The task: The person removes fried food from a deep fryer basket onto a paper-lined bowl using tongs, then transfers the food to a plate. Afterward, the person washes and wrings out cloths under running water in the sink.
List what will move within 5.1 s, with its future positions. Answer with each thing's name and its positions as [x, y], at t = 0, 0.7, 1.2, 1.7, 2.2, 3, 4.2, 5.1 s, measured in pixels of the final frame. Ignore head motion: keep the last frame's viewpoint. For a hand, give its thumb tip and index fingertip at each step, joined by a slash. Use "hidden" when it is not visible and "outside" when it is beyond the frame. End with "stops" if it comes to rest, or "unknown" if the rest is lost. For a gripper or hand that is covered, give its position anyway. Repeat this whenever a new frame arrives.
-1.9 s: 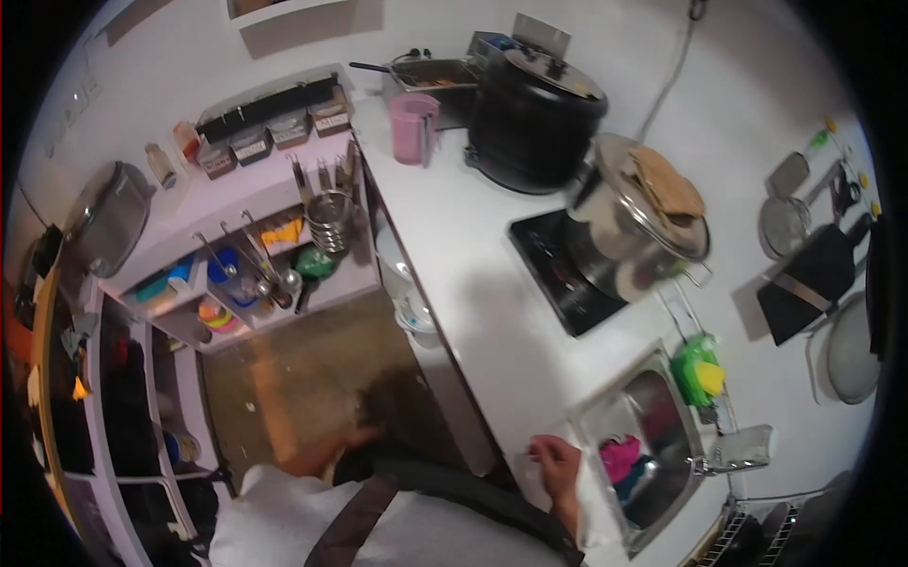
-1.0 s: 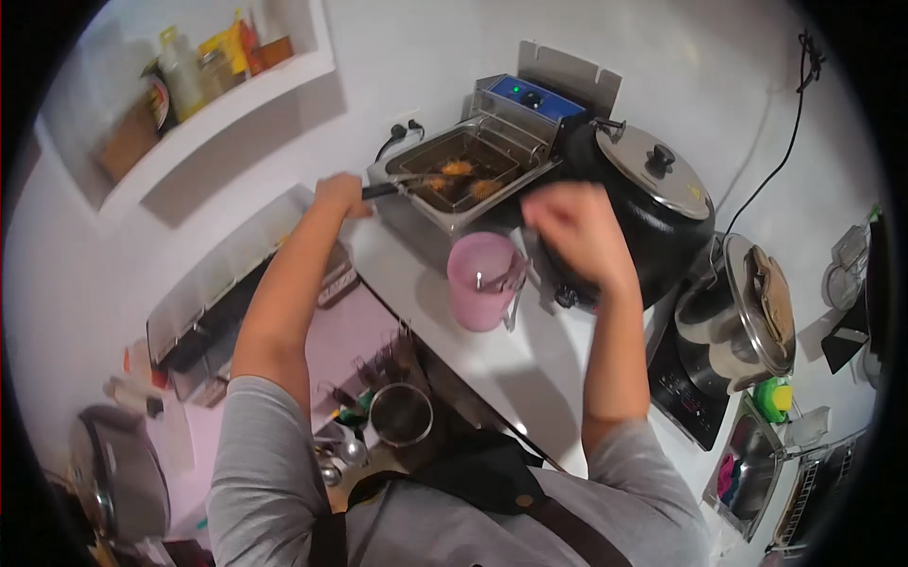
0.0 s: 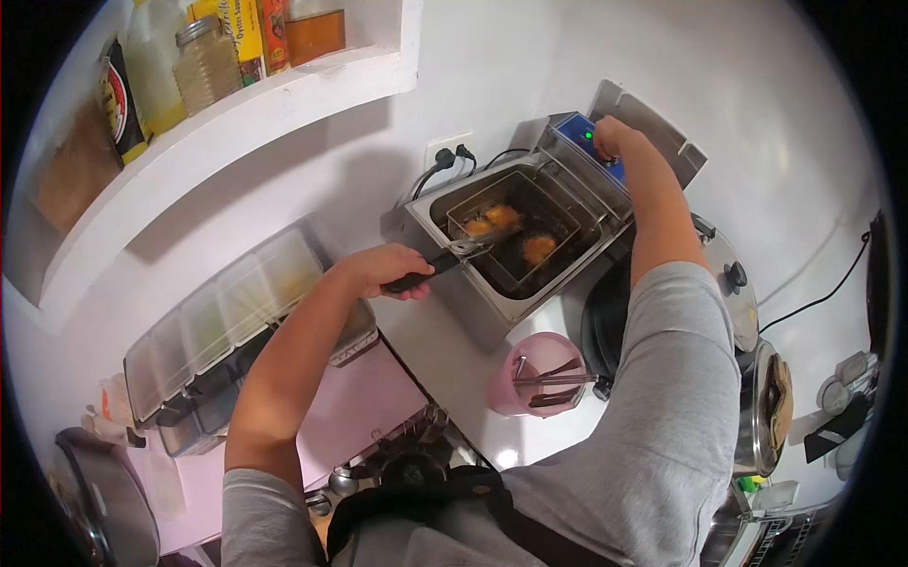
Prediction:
wire fryer basket with black handle: [511, 227] [519, 230] [552, 205] [549, 197] [539, 204] stops
black-handled metal utensil: [468, 247] [476, 252] [499, 196] hidden hidden hidden hidden hidden
left hand: [432, 269]/[429, 277] [424, 287]/[430, 279] [439, 200]/[438, 210] [463, 118]/[464, 131] [430, 123]/[447, 160] outside outside outside
right hand: [605, 161]/[600, 148] [620, 118]/[595, 104] [697, 390]/[690, 360] [661, 534]/[669, 516] [595, 500]/[595, 492] outside outside outside

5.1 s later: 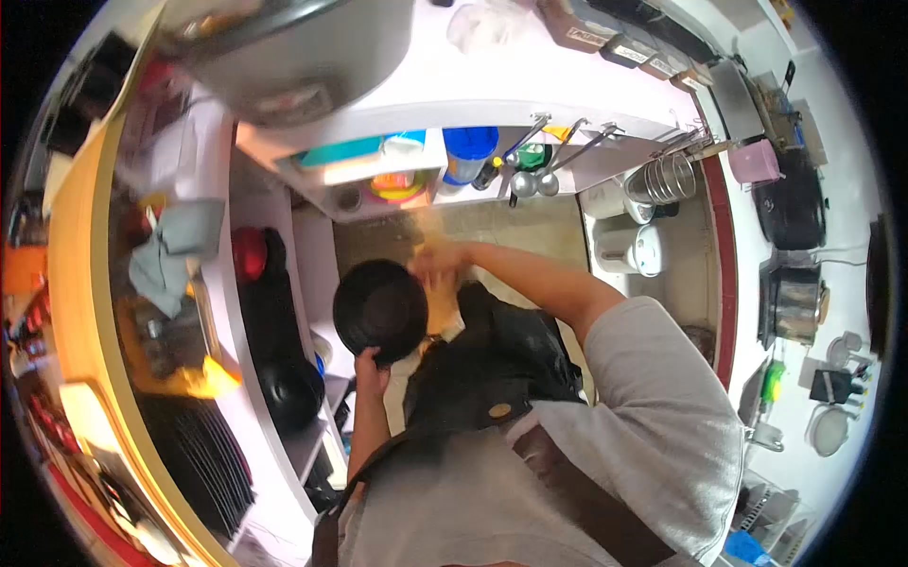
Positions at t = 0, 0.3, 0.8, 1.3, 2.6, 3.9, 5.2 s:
black bowl: [380, 312] [408, 252] [601, 54] [629, 45] [664, 12] stops
white paper towel: hidden hidden hidden hidden [432, 166] [556, 41] [588, 45]
white paper towel: hidden hidden hidden hidden hidden [611, 81] [656, 74]
left hand: [377, 349]/[376, 334] [374, 291]/[373, 276] [546, 55]/[531, 65] [557, 72]/[543, 70] [420, 151]/[436, 151] [449, 173]/[456, 184] [598, 83]/[594, 79]
right hand: [407, 269]/[419, 280] [398, 125]/[402, 123] [423, 129]/[424, 133] [436, 137]/[436, 141] [463, 163]/[455, 163] [637, 67]/[635, 66] [685, 69]/[677, 71]

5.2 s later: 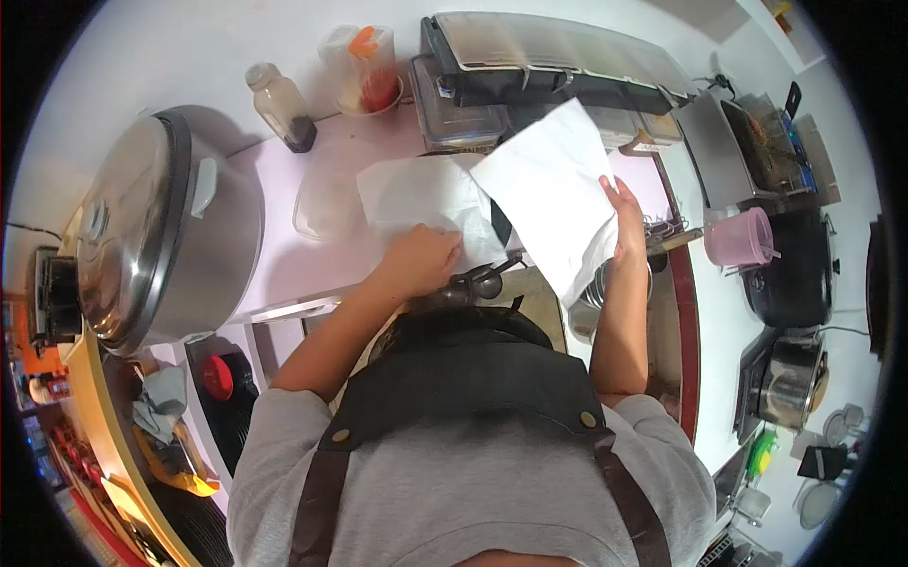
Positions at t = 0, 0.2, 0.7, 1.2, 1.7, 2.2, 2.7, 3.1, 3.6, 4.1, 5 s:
black bowl: [497, 220] [497, 220] [497, 220] [497, 220] [497, 220] [434, 228] [442, 222] [441, 220] [441, 222] [441, 222] [457, 208]
white paper towel: [423, 206] [447, 217] [419, 238] [378, 197] [378, 197] [378, 197] [378, 197] [378, 197] [378, 197] [378, 197] hidden
white paper towel: [553, 196] [555, 183] [483, 187] [450, 215] [490, 247] [484, 207] [444, 216] [443, 224] [444, 224] [443, 225] [426, 204]
left hand: [446, 255]/[450, 239] [479, 264]/[480, 251] [392, 199]/[385, 183] [381, 182]/[377, 170] [385, 235]/[365, 217] [409, 253]/[396, 241] [411, 272]/[390, 232] [412, 271]/[387, 236] [386, 224]/[364, 199] [367, 197]/[360, 197] [411, 234]/[399, 216]
right hand: [600, 177]/[595, 173] [613, 160]/[604, 154] [541, 166]/[536, 162] [505, 218]/[526, 184] [556, 217]/[564, 176] [517, 163]/[512, 123] [464, 160]/[448, 140] [491, 178]/[489, 161] [496, 184]/[498, 159] [493, 184]/[504, 163] [424, 241]/[417, 214]

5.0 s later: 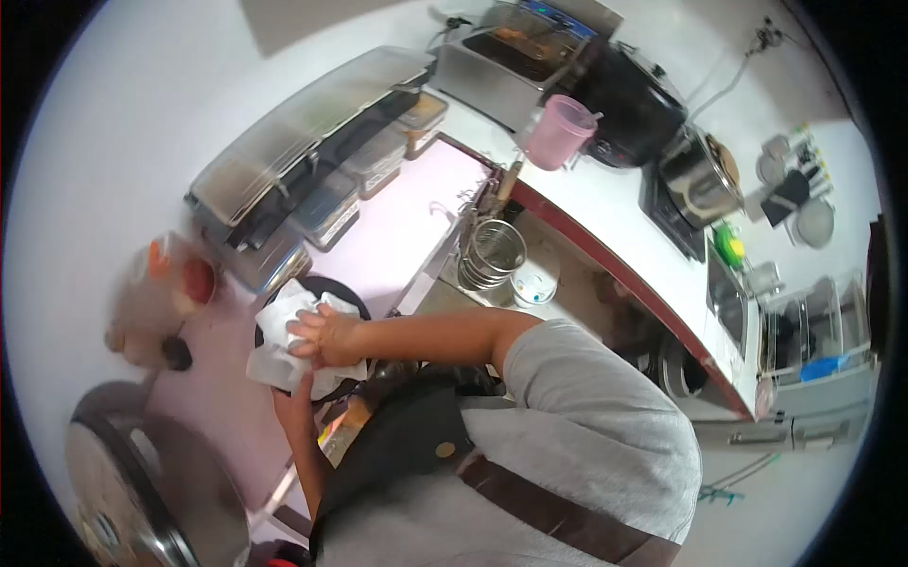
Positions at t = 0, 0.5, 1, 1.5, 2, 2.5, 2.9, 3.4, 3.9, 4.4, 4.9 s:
black bowl: [315, 329] [324, 342] [450, 201] [509, 146] [511, 121] [504, 118] [501, 115] [502, 116] [501, 111] [519, 79] [517, 85]
white paper towel: [295, 340] [311, 341] [417, 222] [490, 158] [492, 133] [484, 137] [481, 132] [482, 135] [482, 130] [507, 84] [495, 94]
small metal tongs: hidden hidden [580, 124] [611, 128] [614, 48] [534, 22] [526, 18] [522, 21] [521, 22] [572, 18] [568, 12]
squarish fried food piece: hidden hidden hidden hidden [517, 27] [517, 27] [517, 27] [512, 30] [511, 29] [554, 25] [488, 129]
left hand: [303, 373]/[286, 364] [301, 390]/[290, 375] [426, 266]/[403, 260] [478, 175]/[458, 168] [478, 146]/[466, 141] [481, 150]/[455, 149] [476, 149]/[452, 144] [482, 152]/[451, 148] [482, 149]/[457, 143] [492, 94]/[480, 95] [487, 106]/[468, 104]
right hand: [317, 368]/[296, 352] [518, 129]/[524, 122] [586, 106]/[595, 109] [622, 136]/[627, 133] [648, 73]/[642, 58] [557, 22]/[546, 18] [548, 16]/[540, 11] [544, 19]/[533, 12] [545, 18]/[535, 15] [610, 20]/[594, 8] [586, 2]/outside

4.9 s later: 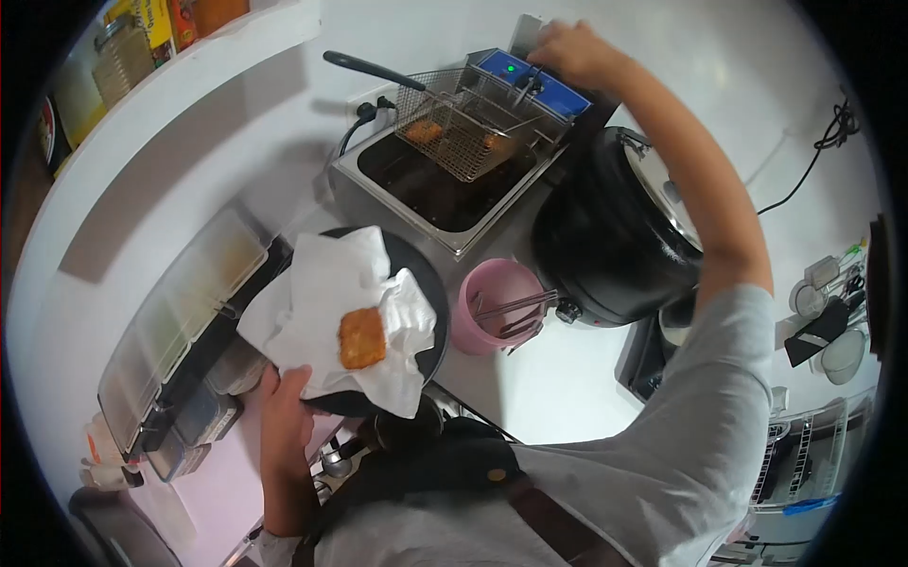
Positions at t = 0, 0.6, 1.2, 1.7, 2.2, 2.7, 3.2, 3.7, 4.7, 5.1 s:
black bowl: [357, 322] [322, 367] [331, 359] [329, 363] [311, 373] [321, 374] [327, 373] [343, 357] [354, 318] [400, 276]
white paper towel: [340, 319] [312, 367] [315, 358] [314, 361] [299, 373] [309, 372] [313, 371] [325, 355] [333, 317] [383, 276]
small metal tongs: [525, 88] [496, 102] [518, 143] [483, 62] [483, 50] [442, 67] [484, 58] [469, 94] [469, 94] [471, 158]
black-handled metal utensil: hidden hidden [456, 103] [432, 54] [432, 47] [410, 63] [398, 75] stops
squarish fried food piece: [362, 337] [335, 383] [341, 375] [342, 375] [327, 387] [334, 386] [339, 386] [350, 373] [359, 339] [404, 292]
oblong fried food piece: [423, 132] [423, 132] [423, 132] [423, 132] [423, 132] [423, 132] [423, 132] [423, 132] [445, 101] [438, 175]
left hand: [305, 370]/[299, 343] [285, 418]/[277, 394] [289, 408]/[284, 385] [293, 410]/[284, 385] [280, 423]/[273, 404] [287, 420]/[279, 400] [289, 420]/[283, 401] [298, 408]/[287, 384] [304, 371]/[299, 347] [343, 315]/[340, 295]
right hand: [559, 65]/[535, 60] [505, 85]/[503, 86] [470, 118]/[457, 93] [423, 21]/[417, 18] [422, 4]/[415, 3] [384, 48]/[373, 49] [499, 29]/[514, 30] [481, 79]/[501, 83] [489, 91]/[495, 92] [503, 121]/[499, 129]

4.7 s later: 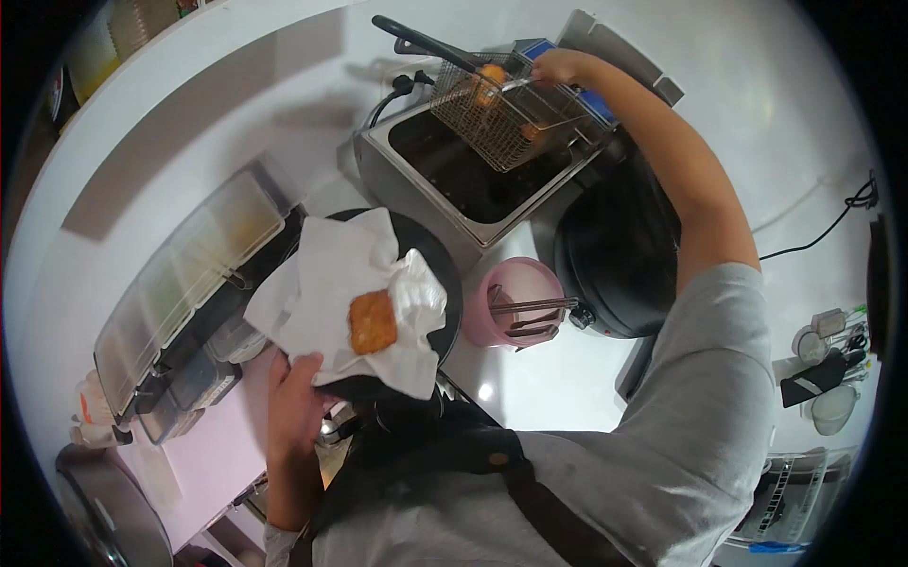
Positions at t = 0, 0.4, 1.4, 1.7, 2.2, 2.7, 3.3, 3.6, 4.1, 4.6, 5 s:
black bowl: [372, 303] [425, 266] [381, 328] [378, 319] [388, 324] [392, 332] [383, 328] [385, 328] [400, 292] [392, 356] [318, 403]
white paper towel: [349, 301] [408, 263] [359, 327] [356, 318] [367, 322] [373, 330] [363, 327] [367, 327] [386, 291] [374, 355] [302, 402]
small metal tongs: [514, 82] [517, 154] [522, 103] [516, 104] [520, 108] [529, 91] [527, 110] [532, 113] [541, 39] [414, 267] [392, 373]
squarish fried food piece: [372, 322] [424, 282] [383, 348] [379, 339] [391, 344] [397, 352] [387, 348] [389, 348] [403, 312] [393, 382] [324, 428]
oblong fried food piece: [488, 85] [478, 173] [351, 310] [347, 303] [358, 309] [365, 315] [354, 313] [359, 313] [374, 274] [361, 337] [287, 382]
oval fried food piece: [535, 132] [535, 132] [535, 132] [535, 132] [535, 132] [535, 132] [535, 132] [539, 132] [517, 71] [412, 339] [337, 387]
left hand: [313, 354]/[310, 327] [361, 301]/[359, 277] [315, 372]/[310, 346] [315, 368]/[311, 343] [330, 368]/[325, 345] [335, 375]/[328, 350] [328, 375]/[324, 350] [330, 373]/[326, 349] [352, 337]/[346, 311] [336, 392]/[333, 364] [268, 442]/[269, 413]
right hand: [536, 82]/[541, 84] [558, 121]/[551, 129] [533, 88]/[528, 88] [521, 93]/[517, 87] [517, 90]/[523, 87] [545, 79]/[534, 84] [527, 96]/[519, 100] [529, 99]/[527, 102] [578, 24]/[561, 20] [459, 223]/[437, 220] [471, 426]/[446, 396]

